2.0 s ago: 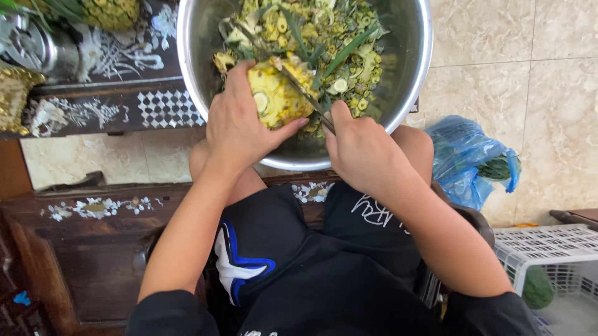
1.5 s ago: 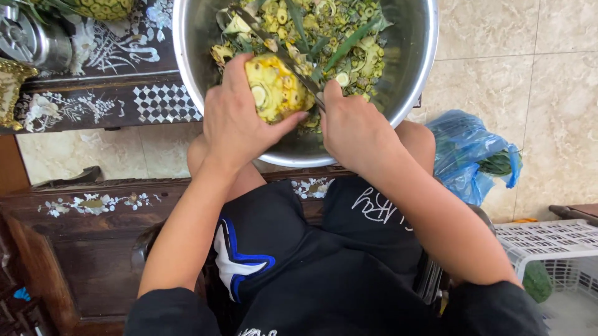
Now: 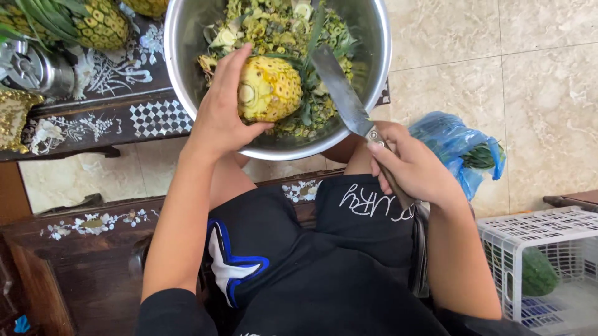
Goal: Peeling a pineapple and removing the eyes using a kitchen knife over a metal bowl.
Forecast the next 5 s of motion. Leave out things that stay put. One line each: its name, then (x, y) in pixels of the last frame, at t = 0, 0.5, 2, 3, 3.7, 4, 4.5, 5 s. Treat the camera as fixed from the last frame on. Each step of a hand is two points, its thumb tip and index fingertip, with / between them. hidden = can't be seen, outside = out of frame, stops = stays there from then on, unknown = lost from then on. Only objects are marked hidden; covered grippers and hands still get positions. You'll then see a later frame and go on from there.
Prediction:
partly peeled pineapple: (271, 89) (273, 82) (261, 92) (249, 90) (251, 93) (249, 91) (258, 91) (258, 60)
large kitchen knife: (355, 114) (356, 96) (333, 93) (263, 84) (295, 84) (302, 75) (336, 108) (340, 109)
left hand: (274, 127)/(248, 46) (293, 102)/(251, 50) (262, 125)/(247, 62) (269, 116)/(218, 65) (269, 115)/(219, 68) (266, 112)/(213, 67) (254, 129)/(251, 56) (273, 70)/(218, 16)
right hand: (375, 147)/(372, 139) (369, 139)/(365, 141) (351, 146)/(352, 131) (297, 125)/(307, 119) (308, 109)/(319, 103) (324, 118)/(340, 105) (353, 150)/(356, 139) (359, 157)/(362, 149)

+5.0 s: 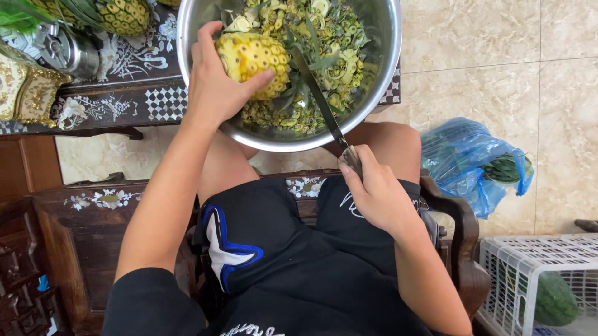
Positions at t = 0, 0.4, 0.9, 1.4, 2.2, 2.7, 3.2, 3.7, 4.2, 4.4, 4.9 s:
partly peeled pineapple: (254, 65) (267, 70) (278, 46) (294, 46) (297, 40) (286, 69) (287, 52) (292, 65) (297, 80) (302, 78) (309, 78)
large kitchen knife: (329, 118) (334, 111) (339, 102) (354, 97) (362, 95) (359, 95) (371, 98) (361, 68) (349, 49) (345, 48) (344, 50)
left hand: (268, 76)/(217, 23) (269, 115)/(252, 20) (293, 83)/(252, 6) (307, 85)/(288, 4) (319, 73)/(283, 7) (262, 109)/(299, 30) (303, 79)/(273, 3) (293, 111)/(293, 24) (286, 120)/(310, 43) (294, 116)/(316, 42) (298, 112)/(319, 42)
right hand: (344, 166)/(349, 159) (349, 161)/(351, 152) (346, 157)/(348, 150) (353, 149)/(351, 141) (357, 145)/(353, 138) (357, 147)/(354, 139) (368, 115)/(379, 106) (363, 93)/(370, 83) (352, 89)/(358, 84) (348, 91)/(352, 88) (347, 90)/(350, 87)

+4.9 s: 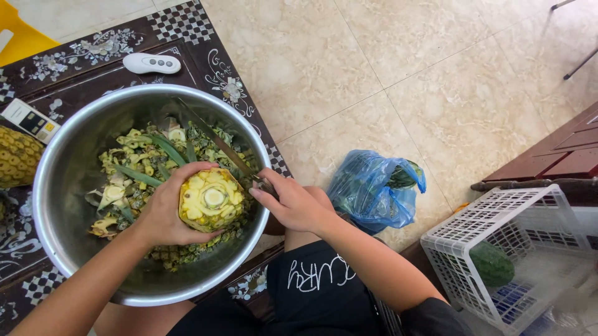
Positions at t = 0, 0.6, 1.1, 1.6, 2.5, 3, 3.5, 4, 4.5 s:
partly peeled pineapple: (213, 199) (124, 205) (121, 205) (131, 209) (108, 233) (127, 237) (135, 231) (159, 231) (150, 244)
large kitchen knife: (235, 159) (211, 185) (180, 203) (169, 184) (185, 191) (163, 229) (171, 215) (197, 179) (171, 226)
left hand: (217, 232)/(208, 166) (148, 238)/(86, 166) (142, 241)/(87, 170) (159, 230)/(101, 179) (118, 273)/(69, 197) (147, 277)/(91, 197) (162, 261)/(90, 199) (188, 265)/(125, 202) (164, 288)/(104, 203)
right hand: (254, 194)/(257, 184) (246, 215)/(248, 198) (225, 220)/(229, 195) (228, 212)/(227, 191) (230, 228)/(238, 211) (223, 257)/(228, 237) (230, 247)/(238, 231) (225, 217)/(236, 204) (224, 257)/(227, 243)

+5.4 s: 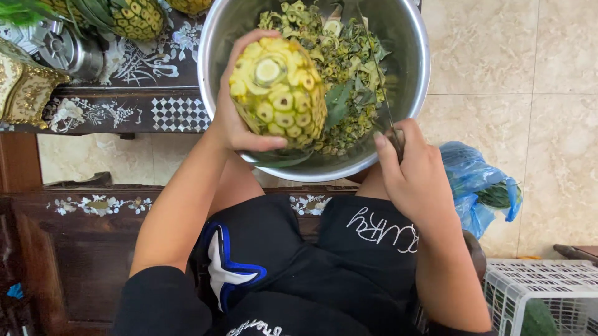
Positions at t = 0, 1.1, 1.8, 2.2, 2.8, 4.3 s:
partly peeled pineapple: (278, 93) (281, 64) (289, 77) (268, 74) (273, 69) (266, 72)
large kitchen knife: (383, 93) (369, 59) (352, 35) (326, 46) (332, 42) (284, 106)
left hand: (285, 143)/(273, 46) (318, 105)/(243, 32) (287, 103)/(281, 67) (247, 82)/(261, 59) (231, 81)/(271, 61) (292, 114)/(235, 58)
right hand: (378, 137)/(390, 135) (308, 120)/(346, 74) (321, 110)/(350, 67) (287, 115)/(323, 83) (324, 76)/(314, 60) (314, 152)/(327, 138)

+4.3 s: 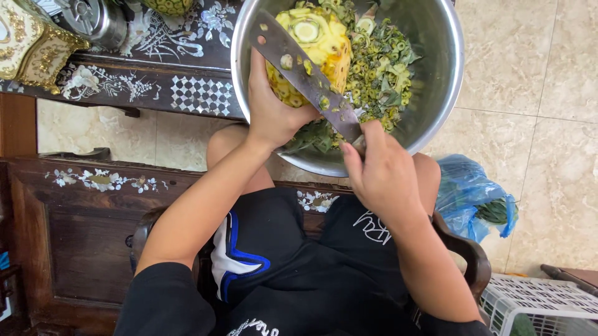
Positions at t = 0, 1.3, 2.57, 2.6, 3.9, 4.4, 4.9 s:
partly peeled pineapple: (308, 58) (300, 49) (301, 49) (301, 49) (311, 68) (325, 79) (330, 100)
large kitchen knife: (322, 95) (303, 87) (301, 93) (301, 93) (399, 89) (390, 89) (360, 59)
left hand: (328, 104)/(279, 39) (329, 87)/(264, 27) (332, 91)/(271, 35) (332, 91)/(274, 36) (335, 111)/(282, 38) (348, 117)/(295, 37) (320, 147)/(328, 64)
right hand: (346, 145)/(362, 132) (311, 143)/(335, 132) (308, 151)/(334, 140) (308, 151)/(334, 140) (335, 152)/(366, 110) (329, 132)/(373, 91) (341, 132)/(374, 74)

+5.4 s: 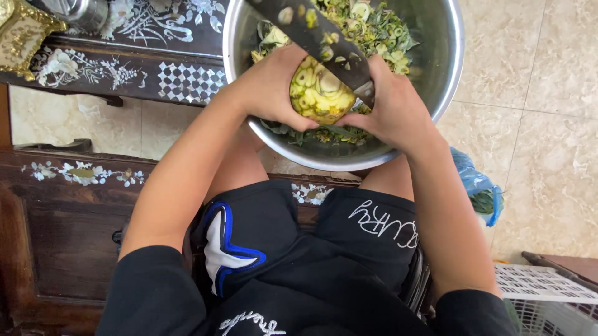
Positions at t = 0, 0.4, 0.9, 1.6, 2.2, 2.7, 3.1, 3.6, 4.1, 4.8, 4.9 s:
partly peeled pineapple: (322, 90) (314, 73) (311, 87) (305, 63) (312, 68) (317, 69) (317, 66) (318, 69) (313, 79) (317, 74) (318, 71)
large kitchen knife: (329, 47) (400, 94) (379, 135) (361, 131) (332, 81) (334, 71) (335, 69) (355, 66) (363, 114) (337, 92) (338, 81)
left hand: (313, 127)/(328, 57) (321, 114)/(315, 30) (304, 121)/(340, 61) (322, 99)/(304, 21) (337, 101)/(300, 30) (343, 97)/(304, 26) (345, 95)/(302, 23) (340, 100)/(305, 24) (305, 114)/(319, 43) (321, 107)/(305, 28) (321, 106)/(304, 28)
right hand: (335, 126)/(362, 72) (379, 138)/(386, 127) (374, 190)/(381, 169) (353, 158)/(364, 159) (345, 131)/(359, 123) (344, 129)/(363, 126) (345, 129)/(363, 124) (361, 115)/(376, 115) (360, 142)/(372, 142) (338, 147)/(355, 145) (334, 142)/(350, 134)

